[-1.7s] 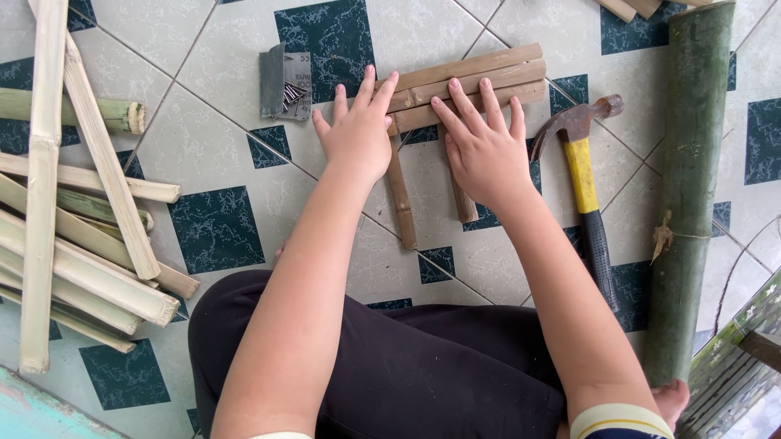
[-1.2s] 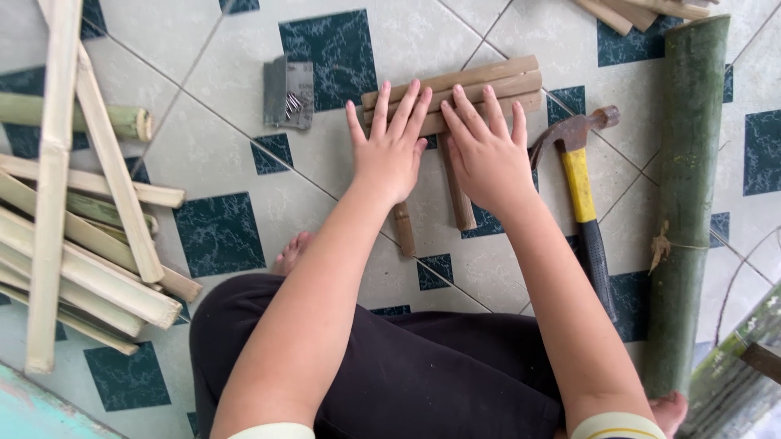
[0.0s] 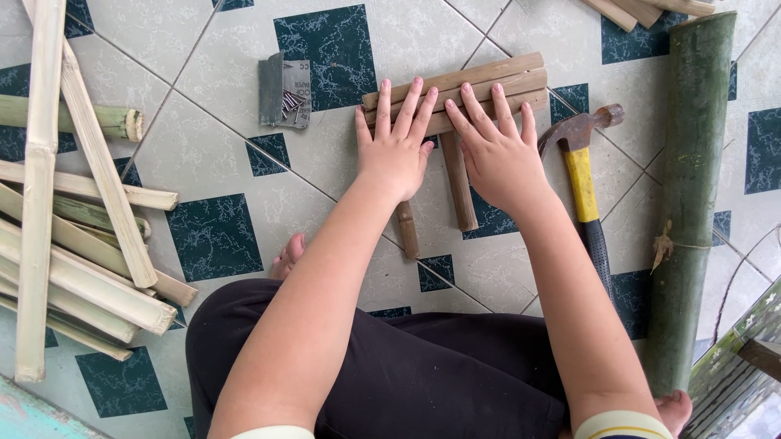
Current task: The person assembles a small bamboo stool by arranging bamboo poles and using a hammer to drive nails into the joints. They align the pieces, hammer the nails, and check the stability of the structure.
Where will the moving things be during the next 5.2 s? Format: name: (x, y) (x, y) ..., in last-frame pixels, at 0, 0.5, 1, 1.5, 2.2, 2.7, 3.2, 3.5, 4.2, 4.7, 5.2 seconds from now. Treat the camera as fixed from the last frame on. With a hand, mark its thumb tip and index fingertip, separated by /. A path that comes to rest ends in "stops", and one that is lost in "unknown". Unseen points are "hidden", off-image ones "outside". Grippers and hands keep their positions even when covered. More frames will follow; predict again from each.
bamboo slat panel with attached leg: (454, 99) (456, 98) (454, 99) (457, 98) (454, 102) (451, 113) (452, 111) (451, 113) (450, 115) (451, 112) (443, 116)
left hand: (430, 141)/(431, 89) (432, 143)/(433, 90) (428, 143)/(435, 91) (410, 150)/(424, 99) (410, 140)/(418, 98) (409, 154)/(417, 90) (408, 154)/(418, 88) (377, 117)/(398, 79) (359, 131)/(373, 103) (351, 139)/(373, 111) (352, 138)/(365, 118)
right hand: (461, 142)/(451, 100) (440, 144)/(445, 96) (442, 149)/(437, 99) (446, 149)/(438, 99) (487, 112)/(549, 72) (530, 103)/(542, 78) (520, 107)/(545, 76) (517, 107)/(524, 86) (516, 107)/(523, 89) (519, 109)/(533, 79) (531, 92)/(534, 82)

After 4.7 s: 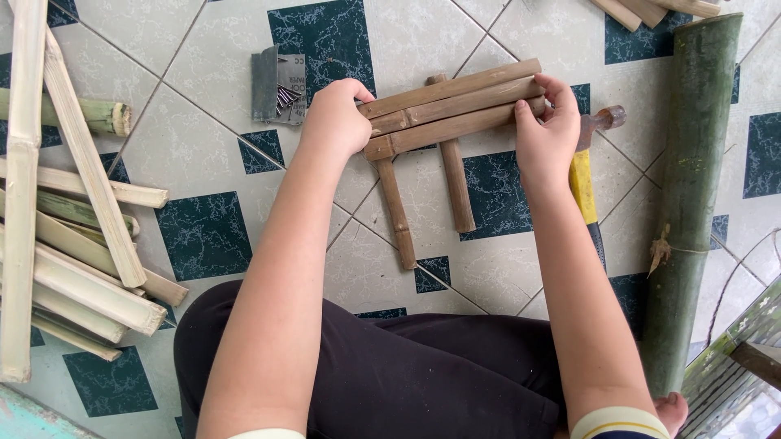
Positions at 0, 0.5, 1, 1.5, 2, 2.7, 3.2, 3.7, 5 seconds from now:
bamboo slat panel with attached leg: (451, 109) (443, 112) (389, 135) (367, 127) (378, 135) (381, 143) stops
short brown bamboo pole: (451, 159) (451, 159) (451, 159) (451, 159) (462, 167) (466, 180) (464, 180) (463, 183) (465, 189)
left hand: (349, 133)/(372, 105) (349, 132)/(363, 112) (424, 157)/(443, 80) (426, 139)/(430, 83) (430, 146)/(442, 97) (448, 148)/(449, 97) (440, 151)/(443, 98) (440, 145)/(449, 102) (432, 162)/(442, 96)
right hand: (520, 107)/(536, 76) (533, 90)/(536, 79) (485, 120)/(484, 104) (442, 171)/(465, 137) (459, 185)/(480, 165) (464, 200)/(479, 191) (465, 197)/(476, 192) (471, 140)/(476, 98) (458, 164)/(483, 170)

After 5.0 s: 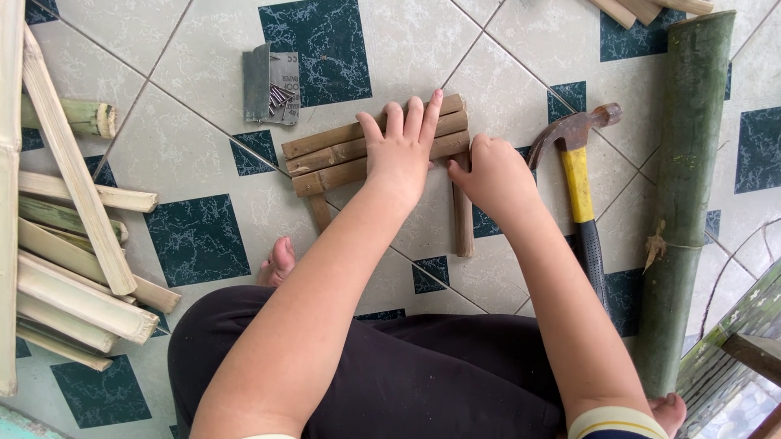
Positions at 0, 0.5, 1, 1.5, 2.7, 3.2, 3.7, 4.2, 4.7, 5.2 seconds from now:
bamboo slat panel with attached leg: (376, 145) (374, 147) (374, 146) (372, 148) (379, 147) (385, 147) (386, 145) (393, 158) (407, 171) (407, 171)
short brown bamboo pole: (461, 188) (468, 190) (462, 188) (460, 188) (498, 221) stops
small metal nail: hidden hidden hidden hidden hidden hidden hidden (526, 169) (571, 228) (555, 204)
left hand: (427, 161)/(437, 92) (431, 160)/(445, 97) (434, 159)/(447, 96) (443, 155)/(443, 98) (422, 133)/(436, 92) (465, 151)/(454, 94) (449, 153)/(454, 111) (486, 132)/(493, 104) (560, 231)/(572, 216) (554, 195)/(556, 183)
right hand: (454, 162)/(480, 169) (453, 164)/(477, 160) (451, 163)/(473, 160) (449, 163)/(472, 162) (431, 134)/(415, 111) (314, 96)/(305, 99) (300, 103)/(293, 82) (526, 181)/(528, 157) (550, 237)/(583, 217) (584, 228)/(619, 204)

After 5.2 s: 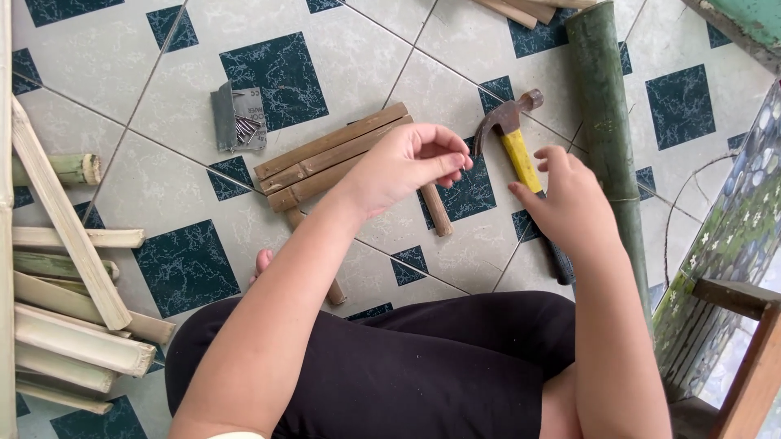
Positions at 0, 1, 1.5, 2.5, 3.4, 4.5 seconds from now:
claw hammer with yellow and black handle: (528, 179) (525, 178) (524, 179) (527, 171) (478, 183) (479, 193)
small metal nail: (469, 165) (407, 139) (405, 141) stops
left hand: (464, 157)/(466, 148) (407, 140)/(407, 139) (405, 139)/(405, 141) (402, 139)/(407, 142) (402, 144)/(400, 146) (398, 148)/(394, 150)
right hand: (512, 186)/(535, 160) (508, 187)/(530, 163) (508, 188)/(529, 163) (518, 172)/(529, 161) (460, 176)/(475, 179) (453, 182)/(471, 184)

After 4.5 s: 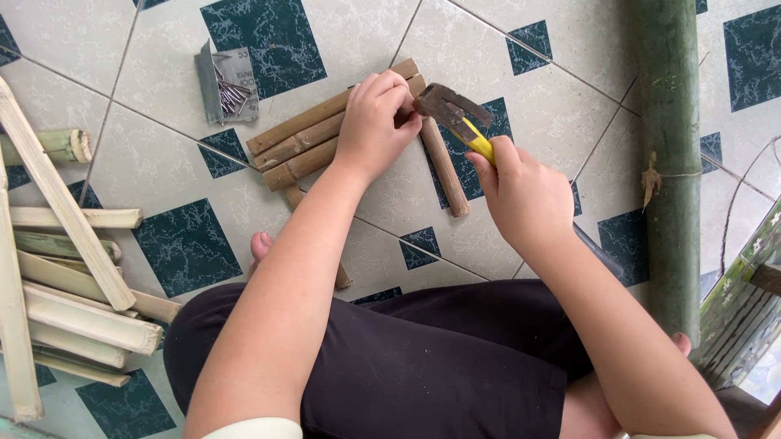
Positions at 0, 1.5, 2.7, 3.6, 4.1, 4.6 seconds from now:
claw hammer with yellow and black handle: (506, 168) (512, 170) (542, 164) (515, 183) (515, 166) (499, 157)
left hand: (414, 112)/(408, 115) (393, 90)/(391, 44) (394, 93)/(394, 47) (384, 89)/(385, 47) stops
right hand: (475, 155)/(498, 157) (474, 162)/(493, 151) (492, 165)/(499, 146) (478, 172)/(493, 160) (487, 159)/(503, 154) (479, 154)/(495, 157)

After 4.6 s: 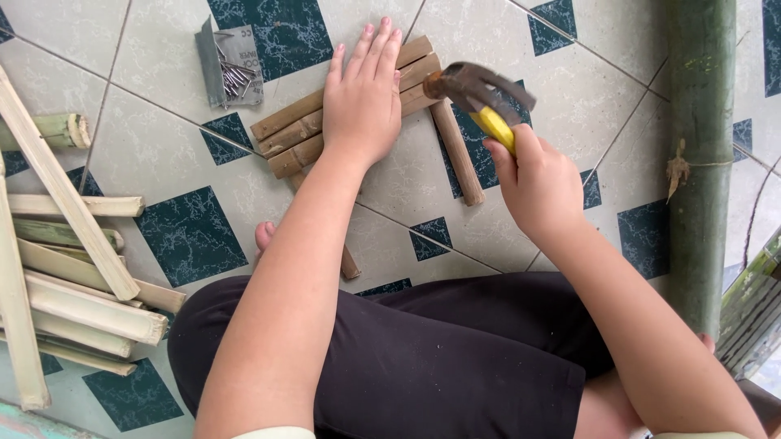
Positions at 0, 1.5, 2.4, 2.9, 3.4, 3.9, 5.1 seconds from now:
claw hammer with yellow and black handle: (515, 149) (536, 162) (532, 162) (524, 162) (528, 158) (517, 156) (515, 150)
left hand: (395, 73)/(397, 30) (395, 71)/(398, 28) (437, 105)/(407, 35) (431, 102)/(406, 36) stops
right hand: (493, 145)/(511, 149) (510, 149)/(523, 140) (507, 147)/(520, 141) (501, 147)/(513, 139) (500, 150)/(514, 142) (494, 150)/(510, 146) (485, 142)/(510, 145)

